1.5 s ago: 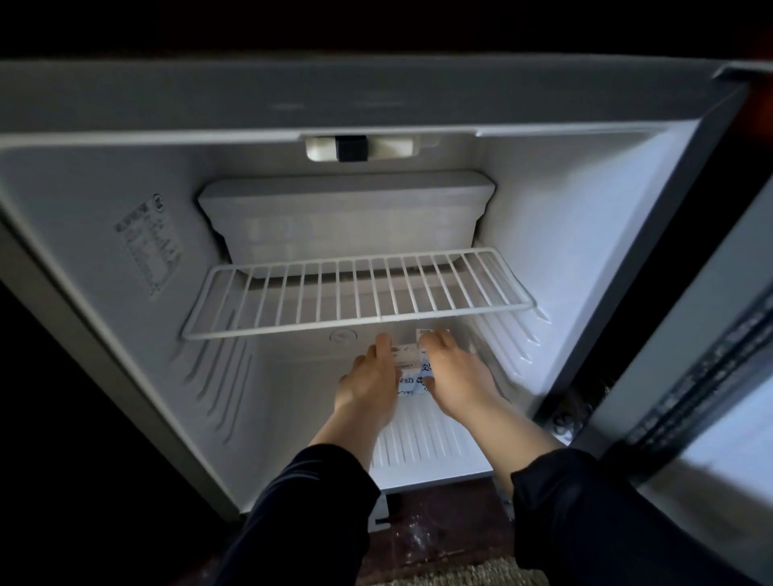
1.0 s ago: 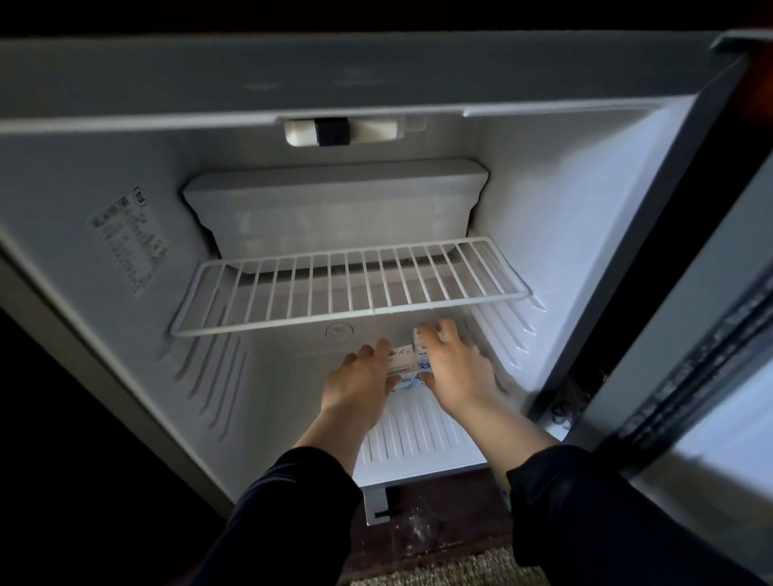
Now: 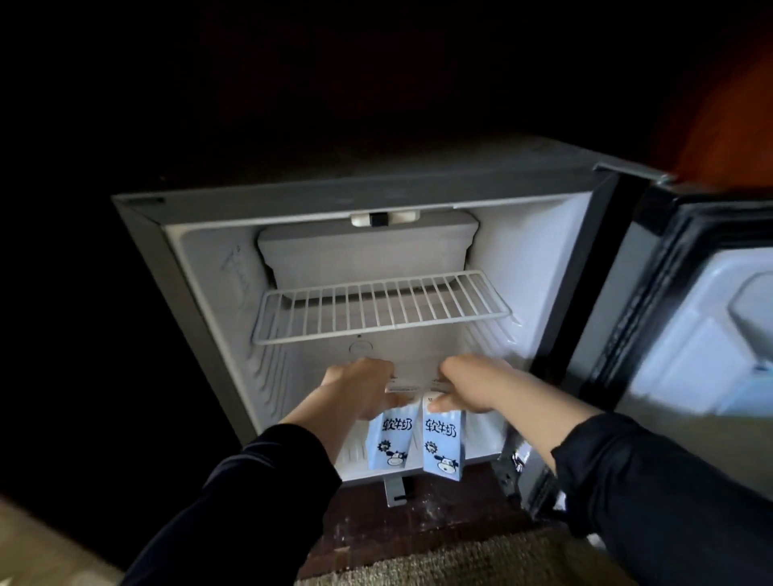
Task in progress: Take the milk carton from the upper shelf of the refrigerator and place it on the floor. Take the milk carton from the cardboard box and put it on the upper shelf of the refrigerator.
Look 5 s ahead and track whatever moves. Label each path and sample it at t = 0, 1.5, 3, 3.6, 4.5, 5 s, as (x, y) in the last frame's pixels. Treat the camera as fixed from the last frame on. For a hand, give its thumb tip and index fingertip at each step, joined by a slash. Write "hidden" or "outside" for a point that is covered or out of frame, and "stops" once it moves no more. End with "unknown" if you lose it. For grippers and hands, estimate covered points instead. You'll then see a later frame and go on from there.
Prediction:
blue and white milk carton: (393, 429) hidden outside hidden hidden hidden
blue and white milk carton: (443, 435) hidden outside hidden hidden hidden

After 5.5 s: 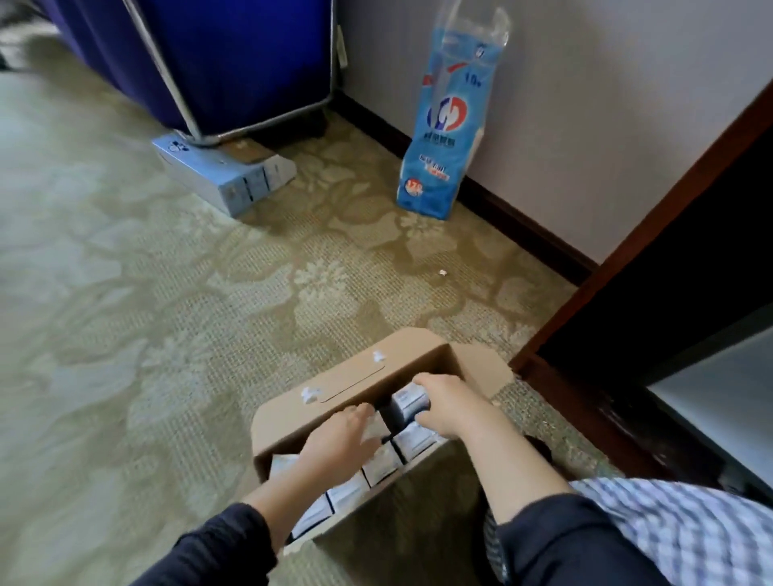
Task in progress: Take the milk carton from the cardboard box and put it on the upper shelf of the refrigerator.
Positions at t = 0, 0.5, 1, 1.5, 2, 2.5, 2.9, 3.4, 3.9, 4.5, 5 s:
blue and white milk carton: (374, 428) (368, 423) (364, 420) (375, 427) (611, 378) outside outside outside outside outside outside
blue and white milk carton: (408, 402) (402, 400) (393, 402) (420, 383) (744, 344) outside outside outside outside outside outside
left hand: (383, 435)/(379, 411) (382, 424)/(365, 406) (374, 419)/(355, 419) (381, 404)/(369, 387) (573, 323)/(557, 298) outside outside outside outside outside outside
right hand: (418, 409)/(413, 372) (393, 409)/(404, 378) (390, 406)/(401, 385) (425, 356)/(437, 349) (717, 302)/(767, 278) outside outside outside outside outside outside

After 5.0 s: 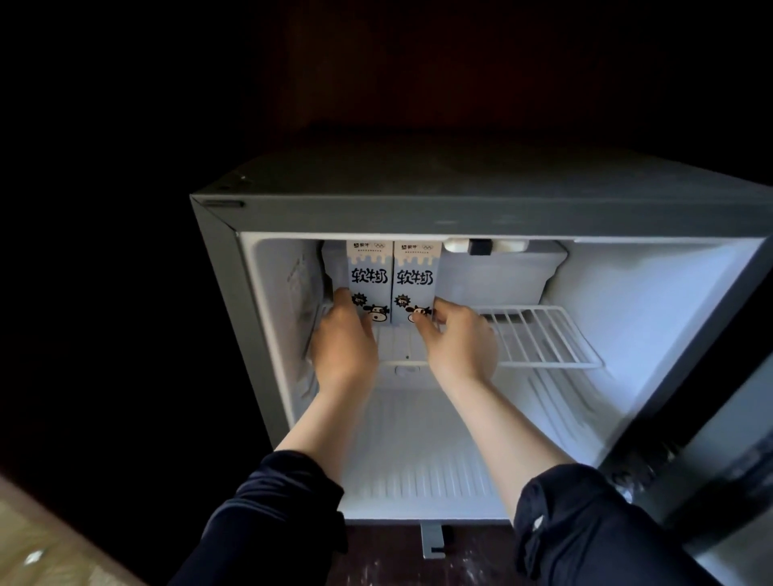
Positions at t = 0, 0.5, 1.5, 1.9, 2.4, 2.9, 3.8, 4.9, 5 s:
blue and white milk carton: outside outside outside outside outside outside outside outside (282, 483)
left hand: (359, 309)/(346, 301) (367, 358)/(357, 357) unknown
right hand: (418, 307)/(426, 314) (423, 352)/(428, 366) outside outside outside outside outside (158, 528)/(193, 478) (368, 439)/(389, 409)

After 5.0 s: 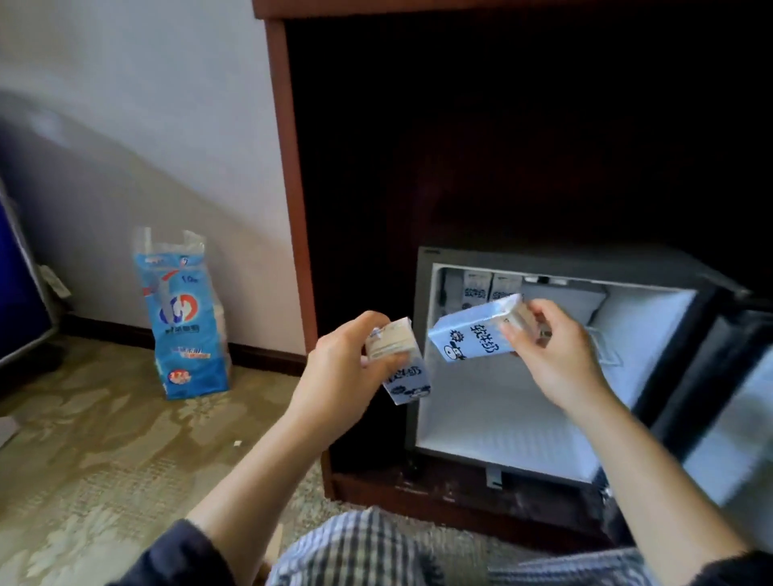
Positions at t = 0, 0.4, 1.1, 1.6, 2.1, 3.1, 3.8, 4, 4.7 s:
blue and white milk carton: (401, 361) (508, 325) (550, 323) (541, 317) (534, 313) (525, 307) (529, 302) stops
blue and white milk carton: (479, 330) (580, 323) (585, 328) (576, 322) (566, 318) (552, 310) (559, 303) stops
left hand: (407, 351)/(398, 327) (513, 323)/(500, 299) (550, 323)/(548, 298) (535, 321)/(528, 316) (523, 319)/(518, 314) (507, 315)/(503, 320) (497, 353)/(484, 360) (444, 374)/(431, 376) outside
right hand: (502, 323)/(509, 316) (585, 324)/(596, 313) (584, 326)/(586, 310) (570, 321)/(583, 288) (559, 329)/(568, 311) (555, 322)/(557, 331) (522, 345)/(520, 348) (463, 366)/(458, 362) outside

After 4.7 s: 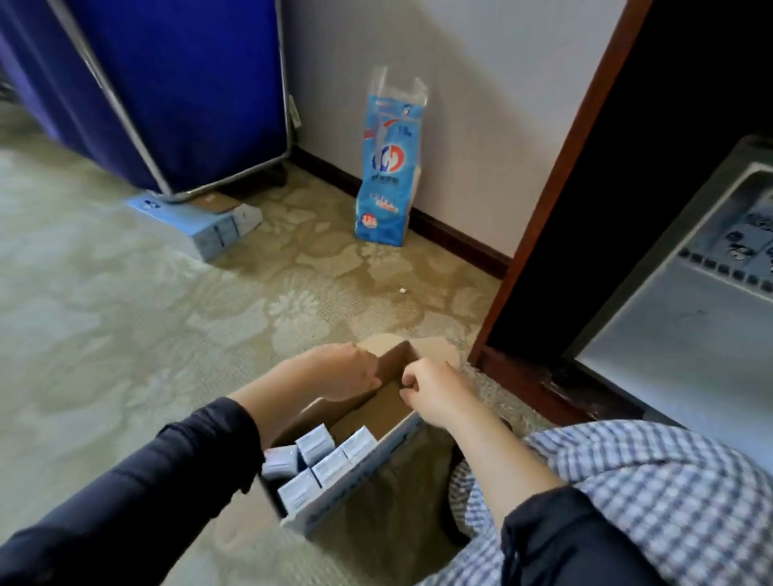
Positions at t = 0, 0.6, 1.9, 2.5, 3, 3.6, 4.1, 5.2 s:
blue and white milk carton: (359, 445) (354, 442) (384, 358) (731, 275) outside outside outside outside
left hand: (379, 377)/(370, 374) (343, 450)/(337, 422) (388, 380)/(371, 354) (667, 306)/(656, 272) outside outside outside outside
right hand: (399, 384)/(398, 378) (355, 442)/(362, 414) (394, 340)/(405, 338) (693, 287)/(736, 243) outside outside outside outside

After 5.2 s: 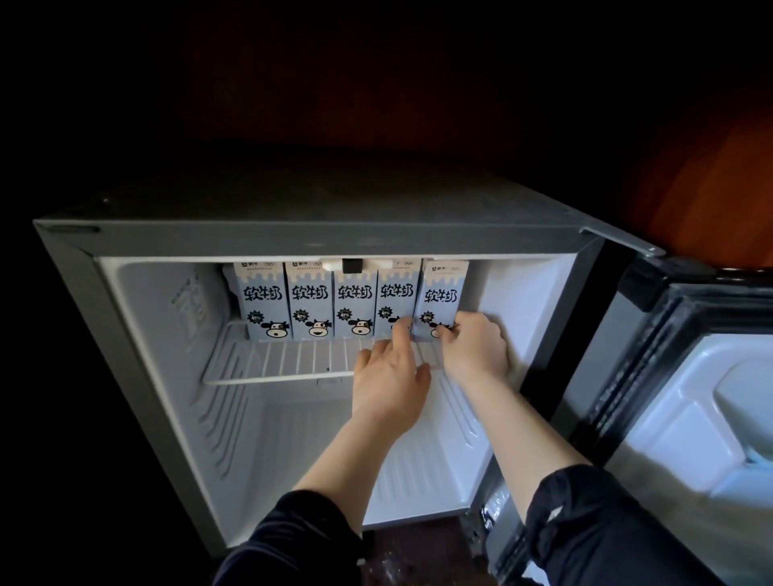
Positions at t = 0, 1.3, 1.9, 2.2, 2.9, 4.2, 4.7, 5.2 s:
left hand: (420, 357)/(411, 314) (184, 578)/(186, 520) unknown
right hand: (444, 324)/(444, 331) (263, 450)/(305, 493) unknown

